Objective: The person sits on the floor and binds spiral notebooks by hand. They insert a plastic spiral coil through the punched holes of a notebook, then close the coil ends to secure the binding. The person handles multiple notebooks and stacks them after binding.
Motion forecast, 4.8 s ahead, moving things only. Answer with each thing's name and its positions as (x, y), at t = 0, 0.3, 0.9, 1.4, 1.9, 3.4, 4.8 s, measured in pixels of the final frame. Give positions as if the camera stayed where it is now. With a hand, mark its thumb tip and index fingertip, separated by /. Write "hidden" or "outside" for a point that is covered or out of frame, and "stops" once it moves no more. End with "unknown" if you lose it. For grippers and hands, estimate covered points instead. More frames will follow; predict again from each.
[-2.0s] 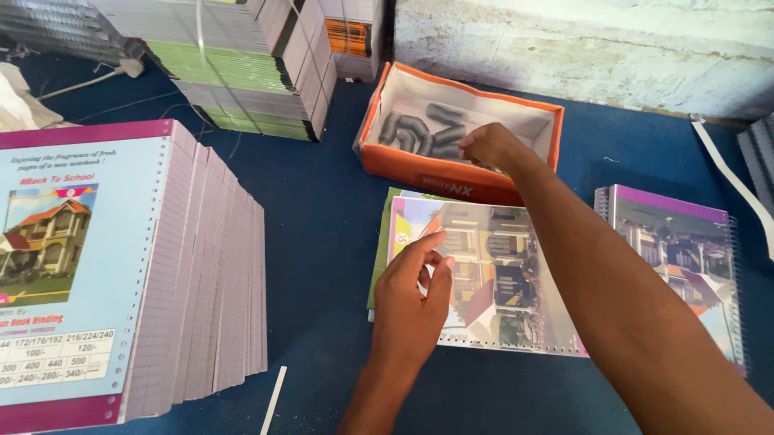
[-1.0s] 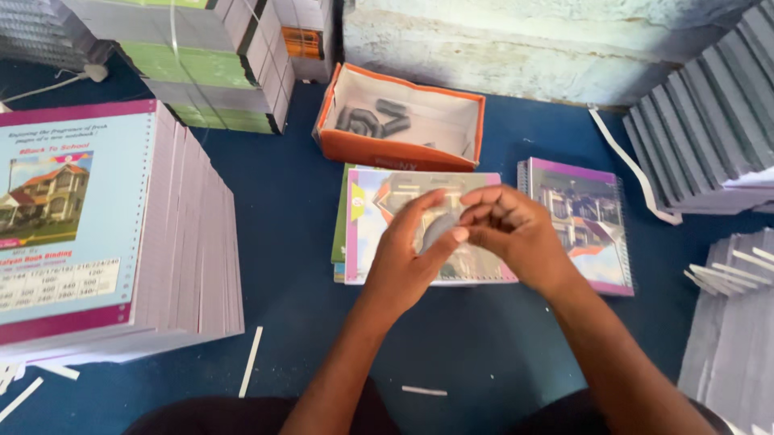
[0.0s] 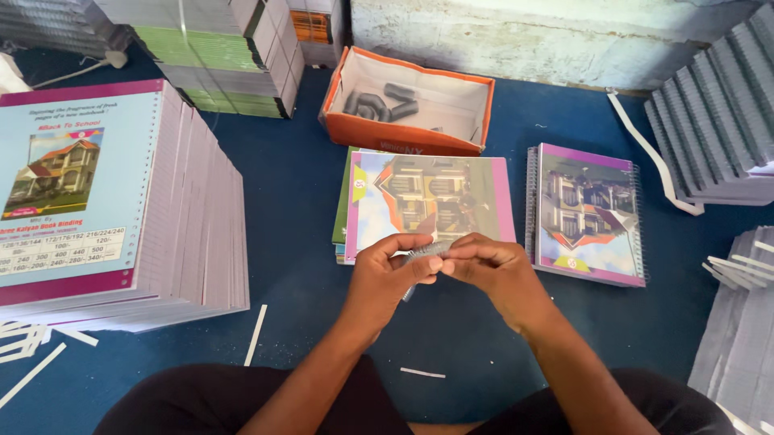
gray plastic spiral coil: (422, 255) (417, 260) (400, 277) (382, 262) (325, 229) (429, 244) (287, 210)
left hand: (436, 260)/(432, 242) (424, 252)/(425, 238) (409, 251)/(419, 254) (377, 236)/(385, 238) (310, 191)/(313, 210) (433, 248)/(437, 241) (265, 182)/(272, 189)
right hand: (450, 268)/(445, 263) (483, 250)/(475, 248) (517, 220)/(516, 235) (535, 216)/(533, 227) (670, 201)/(662, 207) (469, 248)/(463, 246) (702, 195)/(699, 208)

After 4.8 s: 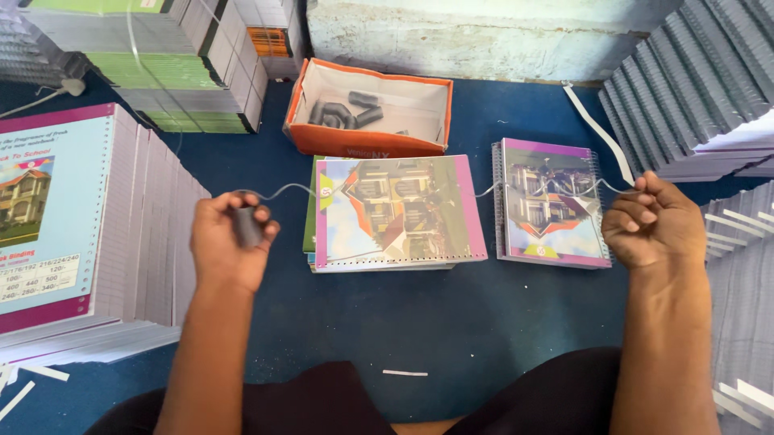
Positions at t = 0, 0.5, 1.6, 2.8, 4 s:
gray plastic spiral coil: (248, 224) (352, 241) (400, 247) (382, 237) (196, 219)
left hand: (223, 198)/(231, 204) (355, 216)/(363, 224) (415, 262)/(415, 241) (368, 239)/(376, 240) (170, 216)/(172, 214)
right hand: (649, 174)/(647, 187) (528, 182)/(524, 199) (426, 235)/(422, 224) (521, 184)/(512, 186) (664, 169)/(654, 175)

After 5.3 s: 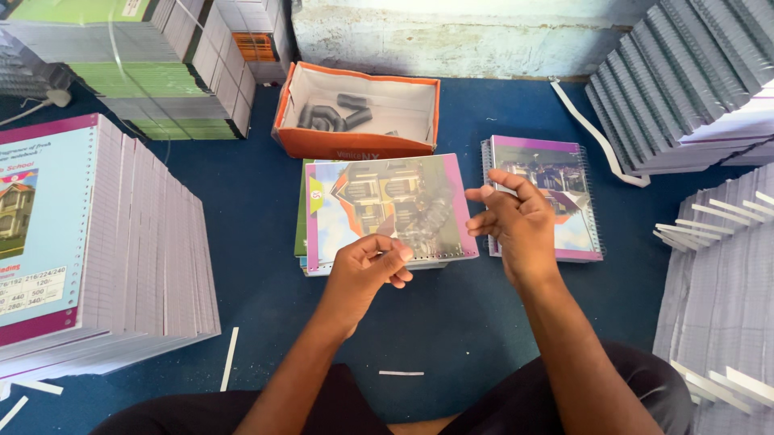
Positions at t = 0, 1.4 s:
left hand: (405, 251)/(409, 255) (399, 246)/(375, 238)
right hand: (490, 189)/(489, 178) (423, 242)/(417, 238)

